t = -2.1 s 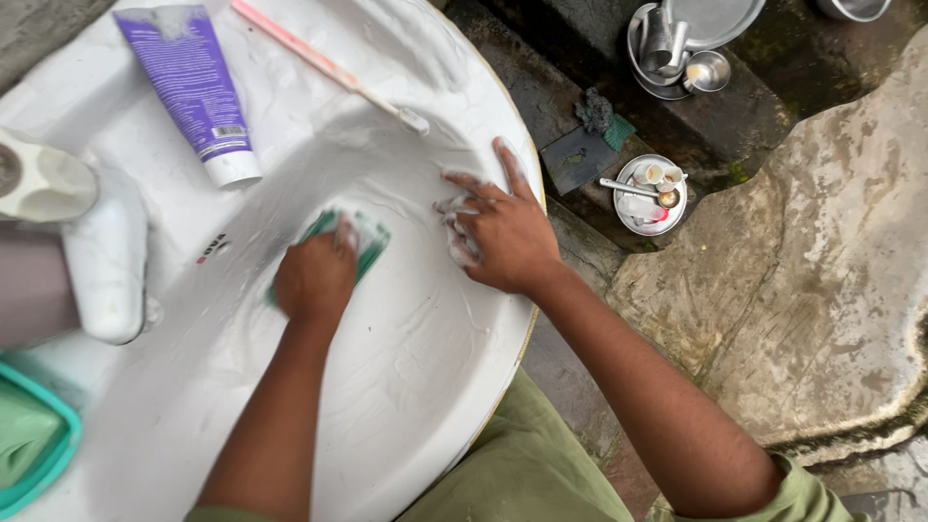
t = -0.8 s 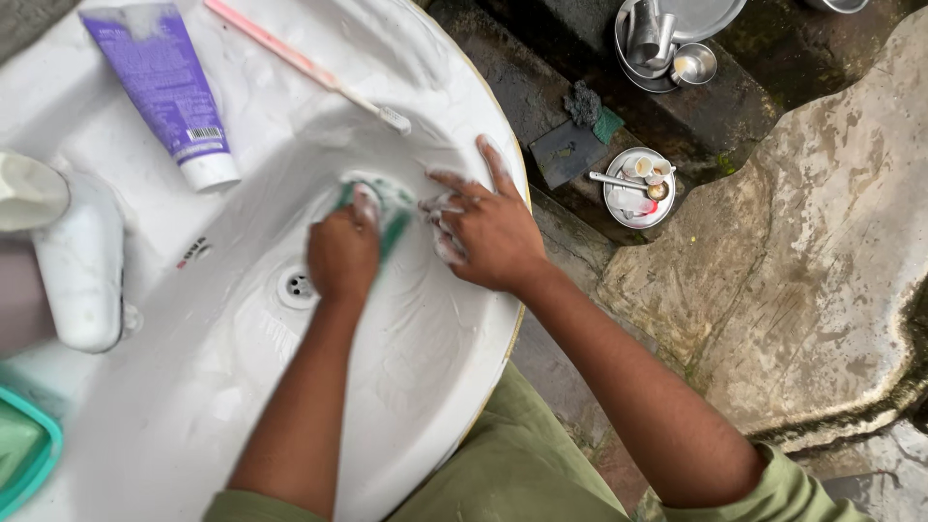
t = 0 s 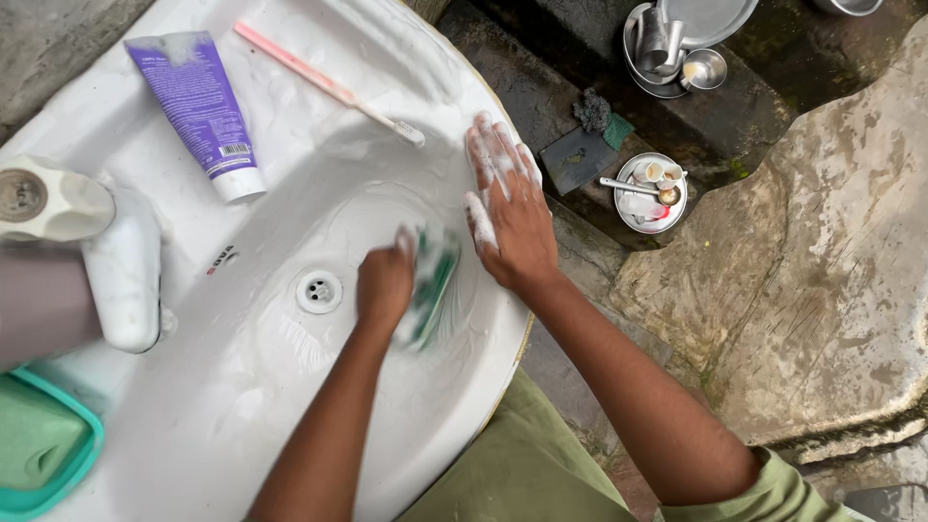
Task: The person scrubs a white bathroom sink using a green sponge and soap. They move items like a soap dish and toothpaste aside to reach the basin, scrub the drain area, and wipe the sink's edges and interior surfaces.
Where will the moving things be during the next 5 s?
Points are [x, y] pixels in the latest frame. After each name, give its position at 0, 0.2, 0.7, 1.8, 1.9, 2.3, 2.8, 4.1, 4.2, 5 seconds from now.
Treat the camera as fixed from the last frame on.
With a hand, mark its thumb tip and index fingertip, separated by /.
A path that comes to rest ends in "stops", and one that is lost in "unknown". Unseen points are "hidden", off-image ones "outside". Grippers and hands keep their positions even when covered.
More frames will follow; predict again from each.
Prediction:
green scrub sponge: [420, 287] [452, 280] [461, 348] [460, 218] [447, 173] [456, 191] [469, 201] [450, 229] [437, 259] [486, 281]
left hand: [408, 231]/[410, 282] [445, 238]/[437, 283] [464, 295]/[454, 333] [511, 169]/[487, 218] [499, 116]/[474, 167] [519, 135]/[491, 190] [528, 148]/[499, 213] [483, 161]/[477, 209] [455, 193]/[453, 236] [522, 209]/[501, 251]
right hand: [466, 198]/[473, 136] [494, 180]/[493, 124] [482, 183]/[491, 118] [555, 119]/[514, 109] [556, 114]/[527, 109] [552, 129]/[505, 113] [567, 156]/[528, 144] [493, 164]/[475, 117] [472, 189]/[443, 135] [495, 130]/[444, 79]

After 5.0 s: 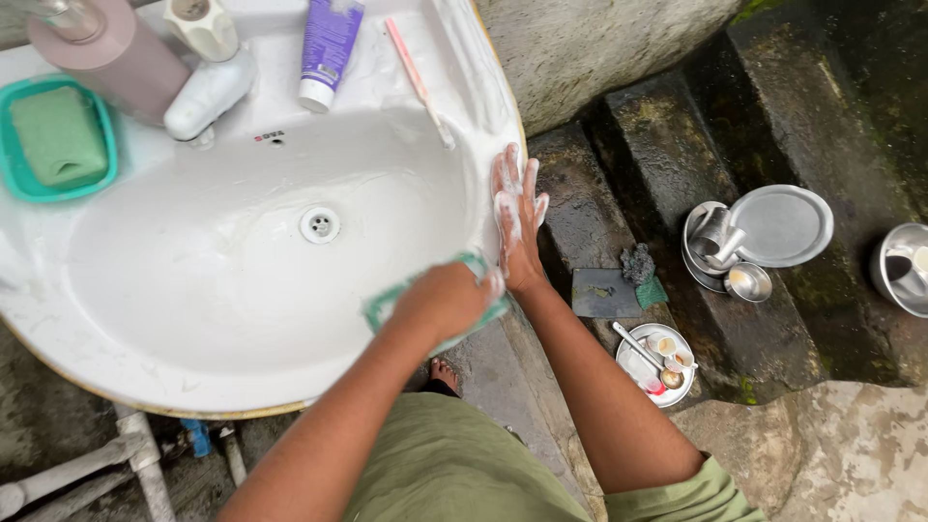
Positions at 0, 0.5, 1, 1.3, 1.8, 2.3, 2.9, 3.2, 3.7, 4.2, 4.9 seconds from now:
green scrub sponge: [435, 307] [348, 334] [351, 338] [375, 335] [369, 335] [405, 320] [407, 326] [389, 349] [358, 359] [325, 382] [312, 377]
left hand: [494, 268]/[464, 296] [392, 302]/[367, 328] [403, 306]/[378, 336] [424, 299]/[403, 328] [417, 300]/[396, 326] [455, 285]/[437, 314] [459, 297]/[437, 339] [441, 319]/[421, 348] [409, 328]/[389, 357] [391, 354]/[369, 376] [370, 346]/[349, 377]
right hand: [506, 198]/[500, 152] [409, 247]/[409, 196] [411, 242]/[411, 199] [411, 232]/[407, 190] [415, 230]/[412, 188] [443, 214]/[440, 187] [442, 239]/[450, 227] [437, 239]/[452, 229] [437, 240]/[453, 231] [419, 271]/[401, 234] [380, 320]/[355, 272]

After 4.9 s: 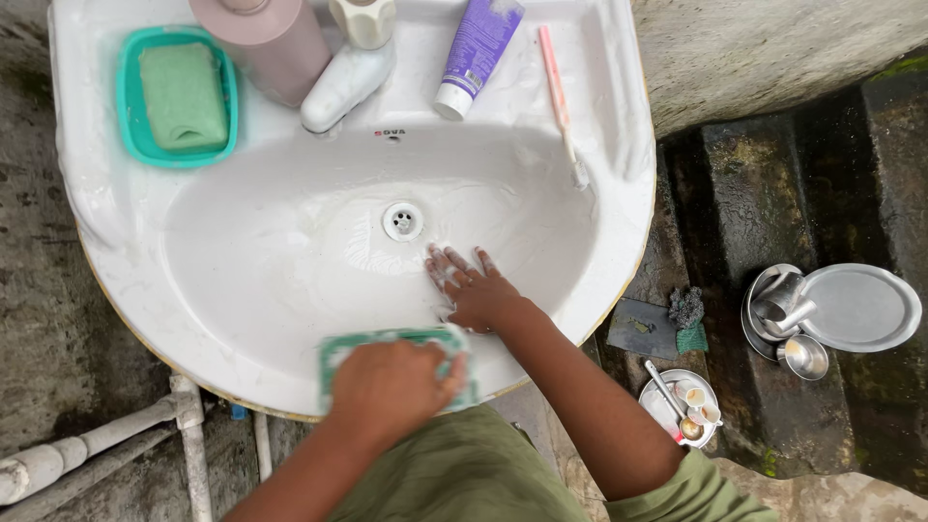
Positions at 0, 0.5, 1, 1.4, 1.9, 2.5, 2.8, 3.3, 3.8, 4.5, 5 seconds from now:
green scrub sponge: [396, 373] [329, 372] [342, 329] [288, 325] [312, 315] [283, 290] [308, 342] [278, 334] [269, 309] [327, 365] [342, 345]
left hand: [462, 357]/[427, 379] [394, 356]/[355, 383] [409, 311]/[371, 320] [367, 323]/[332, 327] [230, 260]/[228, 244] [80, 238]/[97, 204] [148, 241]/[92, 197] [159, 210]/[87, 188] [166, 213]/[83, 208] [172, 187]/[85, 208] [224, 218]/[77, 204]
right hand: [448, 317]/[432, 262] [440, 315]/[421, 262] [444, 313]/[421, 265] [426, 305]/[412, 268] [312, 333]/[304, 279] [304, 275]/[295, 249] [312, 330]/[311, 296] [261, 336]/[255, 322] [260, 305]/[262, 283] [324, 344]/[330, 323] [343, 326]/[343, 303]

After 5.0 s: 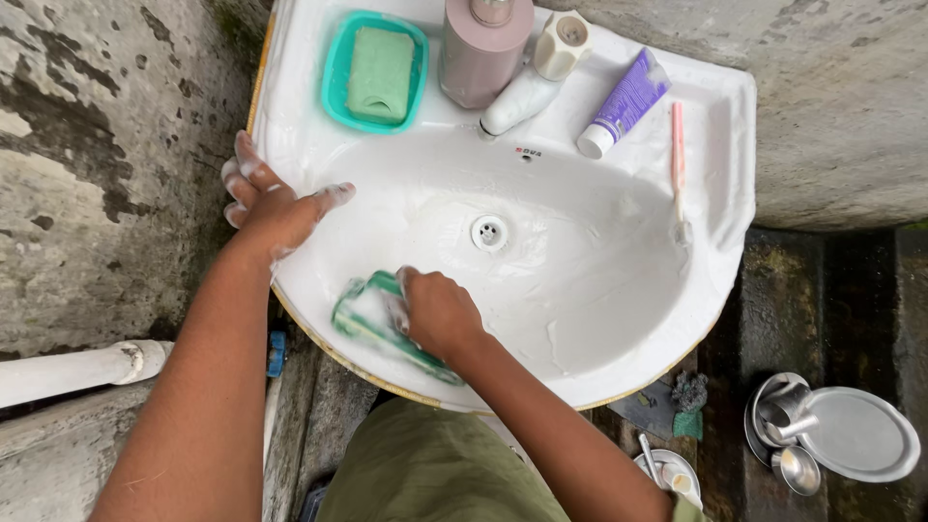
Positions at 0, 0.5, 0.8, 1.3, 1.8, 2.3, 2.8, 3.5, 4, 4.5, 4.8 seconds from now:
green scrub sponge: [399, 328] [353, 319] [372, 346] [377, 341] [401, 334] [413, 324] [391, 316] [466, 322] [455, 304] [467, 292] [409, 292]
left hand: [347, 185]/[230, 135] [344, 186]/[229, 136] [346, 189]/[234, 135] [344, 185]/[232, 136] [344, 188]/[232, 141] [347, 182]/[235, 140] [349, 184]/[234, 141] [365, 203]/[240, 147] [381, 218]/[301, 162] [378, 220]/[325, 157] [375, 217]/[324, 159]
right hand: [407, 311]/[411, 291] [356, 310]/[360, 283] [358, 336]/[352, 309] [366, 328]/[357, 300] [412, 315]/[416, 298] [426, 317]/[432, 297] [404, 313]/[410, 291] [469, 317]/[477, 299] [452, 301]/[462, 281] [465, 286]/[476, 270] [409, 282]/[418, 269]

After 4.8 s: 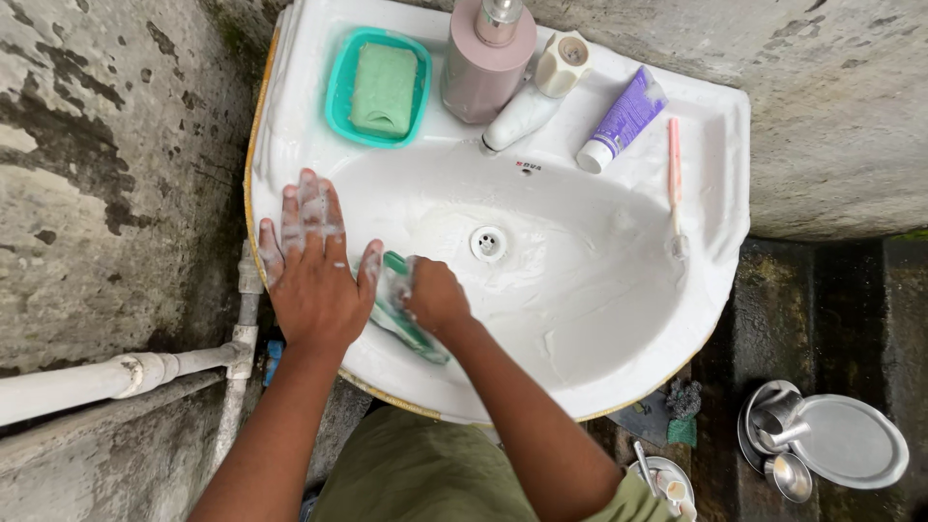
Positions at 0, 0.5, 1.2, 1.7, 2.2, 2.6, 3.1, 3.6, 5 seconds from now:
green scrub sponge: [406, 307] [413, 310] [466, 302] [448, 301] [435, 291] [425, 315] [431, 313] [407, 307] [435, 260]
right hand: [405, 298]/[415, 284] [415, 308]/[423, 283] [473, 292]/[482, 272] [460, 288]/[465, 276] [438, 282]/[447, 268] [432, 302]/[433, 279] [434, 304]/[435, 278] [413, 301]/[411, 269] [451, 254]/[447, 222]

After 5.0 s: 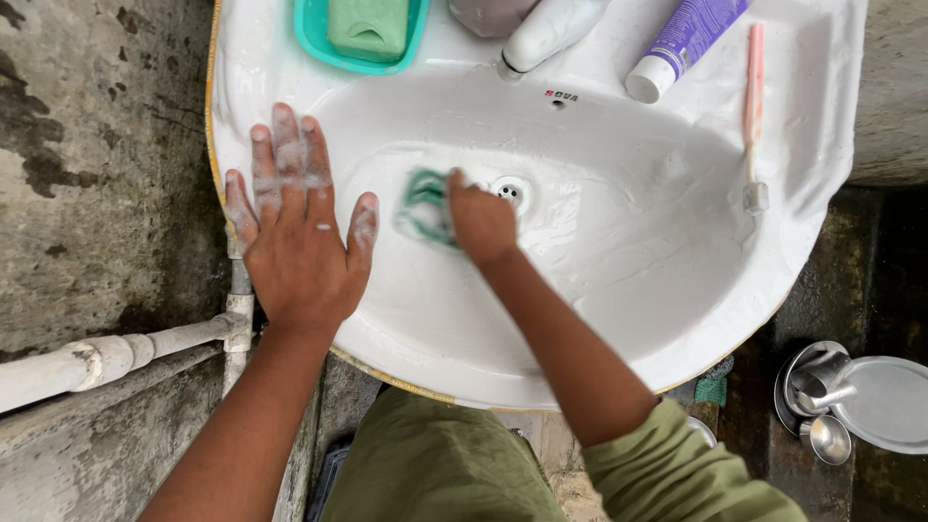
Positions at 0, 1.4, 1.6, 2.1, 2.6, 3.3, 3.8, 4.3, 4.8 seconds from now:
green scrub sponge: [447, 212] [493, 249] [474, 269] [522, 272] [463, 237] [428, 214] [404, 201] [450, 236] [465, 256]
left hand: [367, 193]/[308, 120] [519, 299]/[527, 230] [507, 269]/[525, 264] [553, 261]/[574, 249] [496, 225]/[509, 208] [467, 201]/[456, 178] [446, 206]/[442, 190] [499, 241]/[482, 224] [508, 253]/[503, 235]
right hand: [465, 205]/[460, 168] [561, 307]/[553, 248] [621, 287]/[618, 265] [644, 295]/[650, 289] [642, 287]/[650, 285] [589, 271]/[600, 224] [532, 281]/[560, 223] [505, 288]/[549, 213] [509, 300]/[547, 214]

